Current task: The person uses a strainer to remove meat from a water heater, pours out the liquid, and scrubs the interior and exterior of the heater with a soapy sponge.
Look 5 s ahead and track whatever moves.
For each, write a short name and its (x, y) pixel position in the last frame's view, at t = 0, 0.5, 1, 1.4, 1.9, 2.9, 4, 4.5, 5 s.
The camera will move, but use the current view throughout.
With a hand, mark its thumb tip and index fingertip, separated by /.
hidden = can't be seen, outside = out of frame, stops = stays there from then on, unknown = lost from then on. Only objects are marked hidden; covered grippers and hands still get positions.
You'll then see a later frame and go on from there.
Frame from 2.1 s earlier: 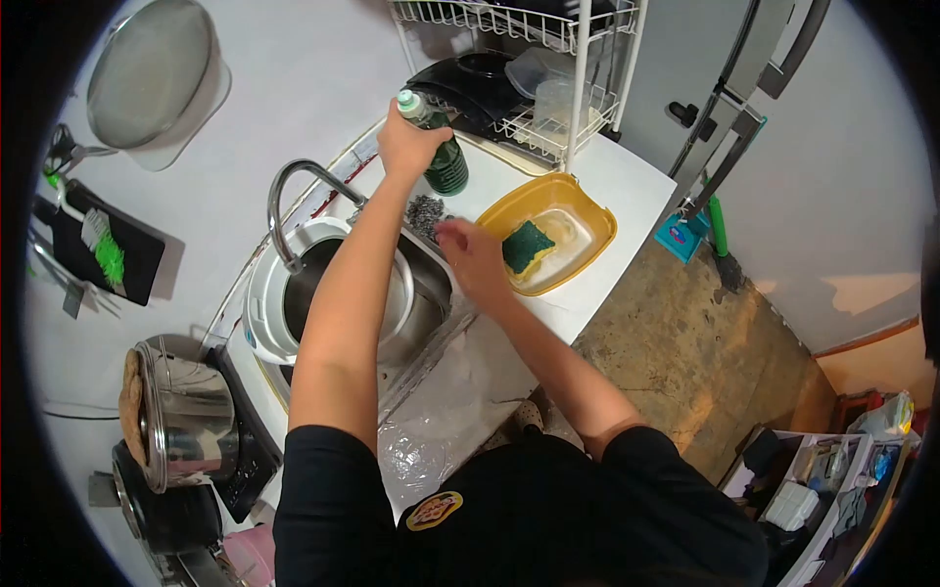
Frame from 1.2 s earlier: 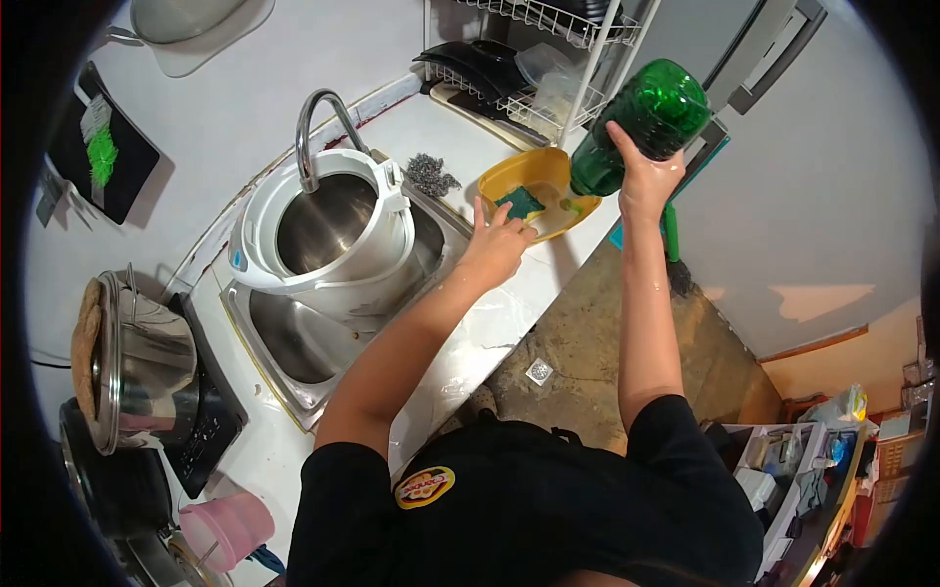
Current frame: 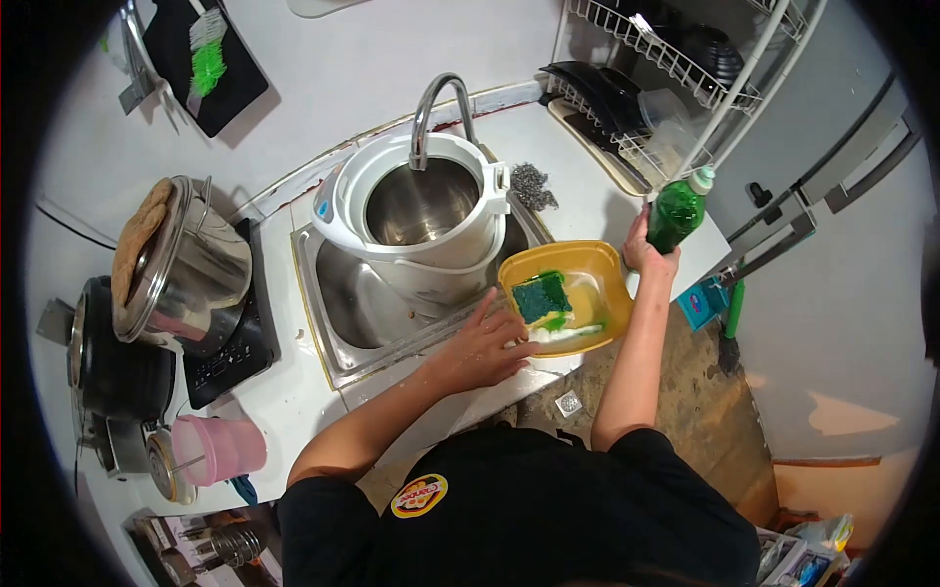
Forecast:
yellow plastic tub: (567, 296) (563, 296) (540, 257) (498, 288) (291, 234) (378, 172) (287, 182) (253, 220) (280, 206)
white electric water heater pot: (419, 217) (418, 210) (448, 199) (448, 199) (448, 199) (448, 199) (448, 199) (448, 199) (406, 208)
left hand: (510, 355)/(532, 344) (430, 269)/(424, 233) (520, 319)/(536, 297) (479, 363)/(477, 346) (290, 390)/(271, 362) (362, 227)/(367, 204) (281, 289)/(259, 247) (277, 268)/(260, 261) (284, 245)/(287, 229)
right hand: (672, 238)/(656, 213) (628, 198)/(593, 181) (508, 149)/(504, 158) (466, 150)/(459, 167) (467, 156)/(452, 178) (451, 147)/(437, 160) (469, 174)/(462, 184) (465, 134)/(458, 143) (456, 132)/(446, 140)

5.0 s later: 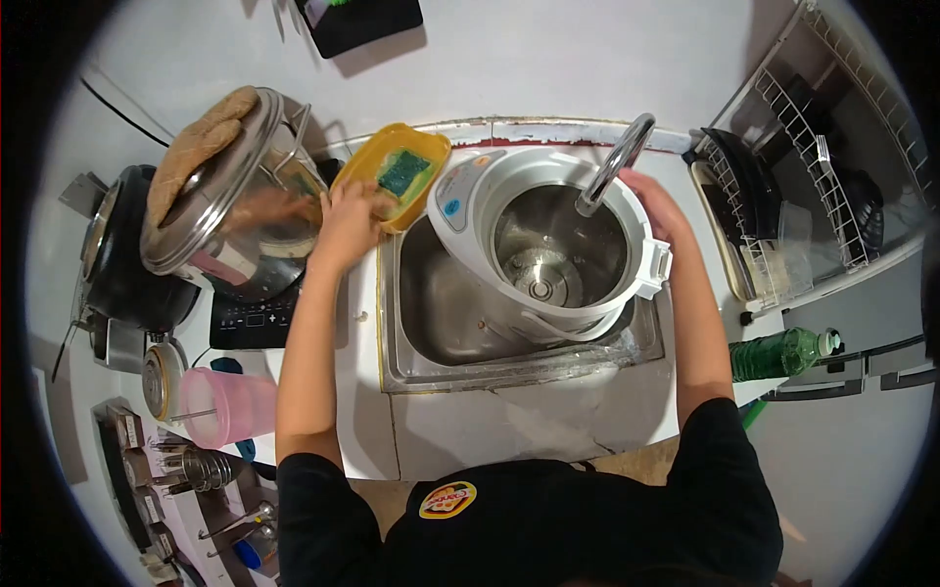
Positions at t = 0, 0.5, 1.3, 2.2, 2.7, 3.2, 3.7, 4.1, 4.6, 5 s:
green and yellow sponge: (401, 173) (417, 178) (593, 176) (573, 333) (496, 460) hidden hidden hidden hidden hidden
white electric water heater pot: (549, 245) (556, 241) (567, 266) (500, 315) (464, 360) (472, 334) (487, 339) (465, 328) (439, 348) (450, 360)
left hand: (380, 219)/(389, 202) (420, 191)/(417, 168) (514, 149)/(525, 130) (465, 221)/(491, 209) (447, 372)/(447, 350) (489, 346)/(491, 341) (515, 330)/(523, 320) (512, 308)/(511, 300) (512, 274)/(532, 281) (441, 336)/(436, 323)
right hand: (621, 174)/(603, 174) (635, 188)/(621, 175) (633, 232)/(627, 204) (570, 259)/(556, 220) (537, 335)/(533, 274) (515, 361)/(554, 316) (527, 324)/(520, 261) (525, 340)/(523, 281) (520, 339)/(522, 281) (516, 346)/(519, 291)

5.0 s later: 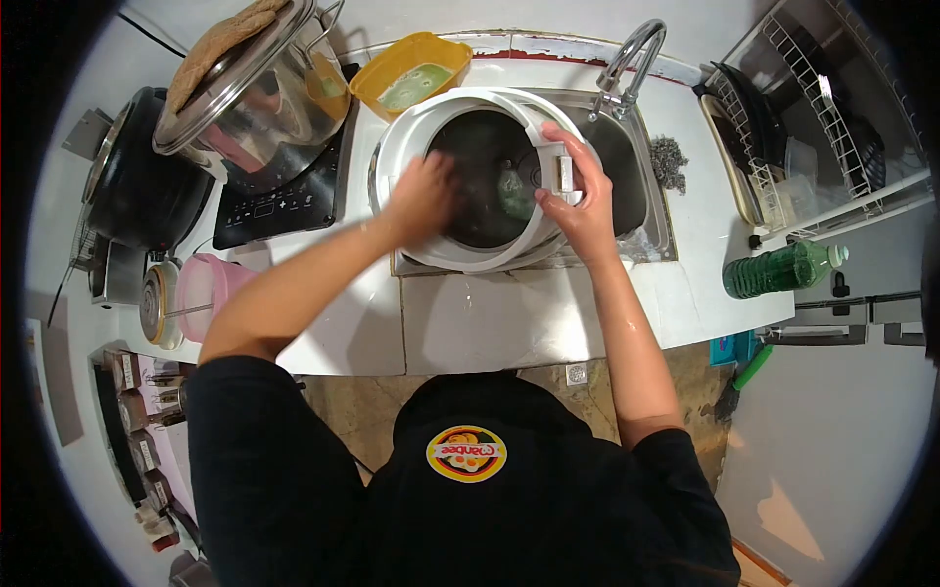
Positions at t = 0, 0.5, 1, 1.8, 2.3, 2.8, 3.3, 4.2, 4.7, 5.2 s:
green and yellow sponge: hidden (466, 202) hidden hidden hidden (495, 126) (449, 227) (445, 223) hidden hidden
white electric water heater pot: (482, 179) (482, 178) (471, 174) (464, 173) (481, 173) (474, 182) (497, 185) (501, 181) (489, 175) (467, 171)
left hand: (459, 210)/(454, 199) (472, 189)/(467, 189) (532, 200)/(525, 195) (539, 186)/(541, 181) (562, 175)/(567, 176) (470, 114)/(471, 105) (433, 224)/(452, 219) (451, 247)/(455, 242) (479, 191)/(485, 181) (546, 222)/(549, 222)
right hand: (542, 195)/(546, 136) (539, 196)/(544, 139) (537, 199)/(543, 138) (541, 199)/(544, 142) (536, 204)/(542, 147) (535, 200)/(539, 145) (542, 211)/(548, 153) (529, 207)/(536, 152) stops

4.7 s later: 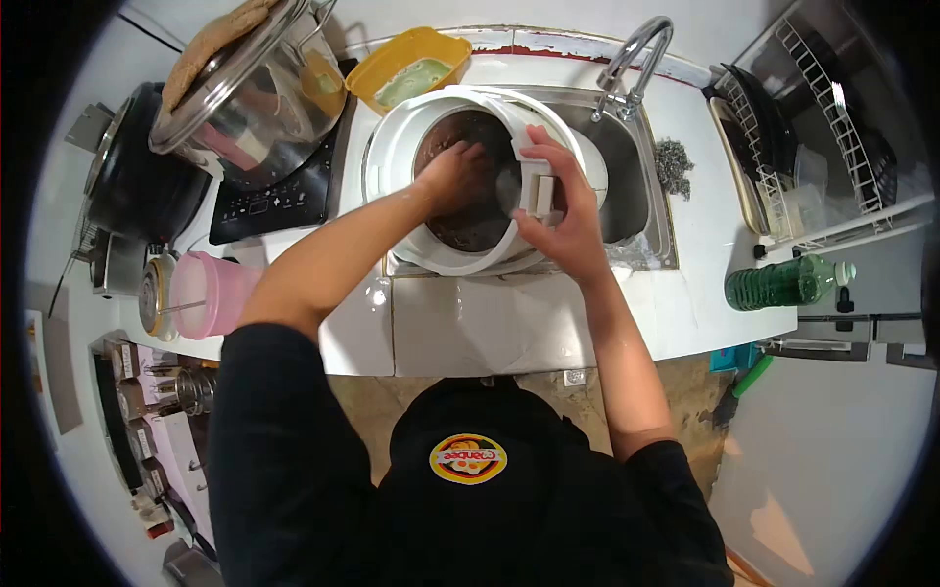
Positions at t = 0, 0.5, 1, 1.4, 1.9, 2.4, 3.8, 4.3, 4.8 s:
green and yellow sponge: hidden hidden hidden hidden hidden hidden hidden (420, 99) (605, 160)
white electric water heater pot: (477, 179) (452, 173) (443, 173) (449, 172) (456, 171) (442, 170) (486, 181) (509, 180) (516, 195)
left hand: (476, 190)/(482, 180) (544, 224)/(547, 225) (561, 159)/(569, 157) (516, 206)/(518, 201) (505, 200)/(503, 190) (539, 168)/(546, 155) (500, 219)/(499, 214) (414, 116)/(423, 104) (607, 152)/(609, 132)
right hand: (523, 213)/(524, 153) (525, 214)/(522, 155) (530, 215)/(525, 151) (527, 216)/(521, 152) (527, 214)/(522, 151) (530, 212)/(524, 146) (525, 214)/(529, 157) (529, 209)/(531, 150) (612, 153)/(619, 112)

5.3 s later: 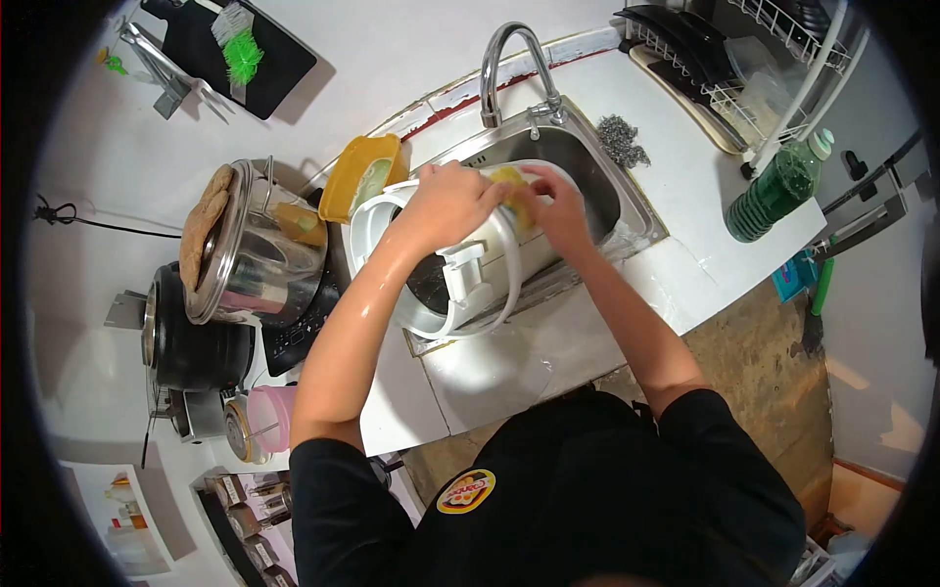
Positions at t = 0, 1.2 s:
left hand: (499, 194)/(481, 207) (388, 315)/(371, 292)
right hand: (525, 189)/(525, 176) (533, 165)/(537, 167)

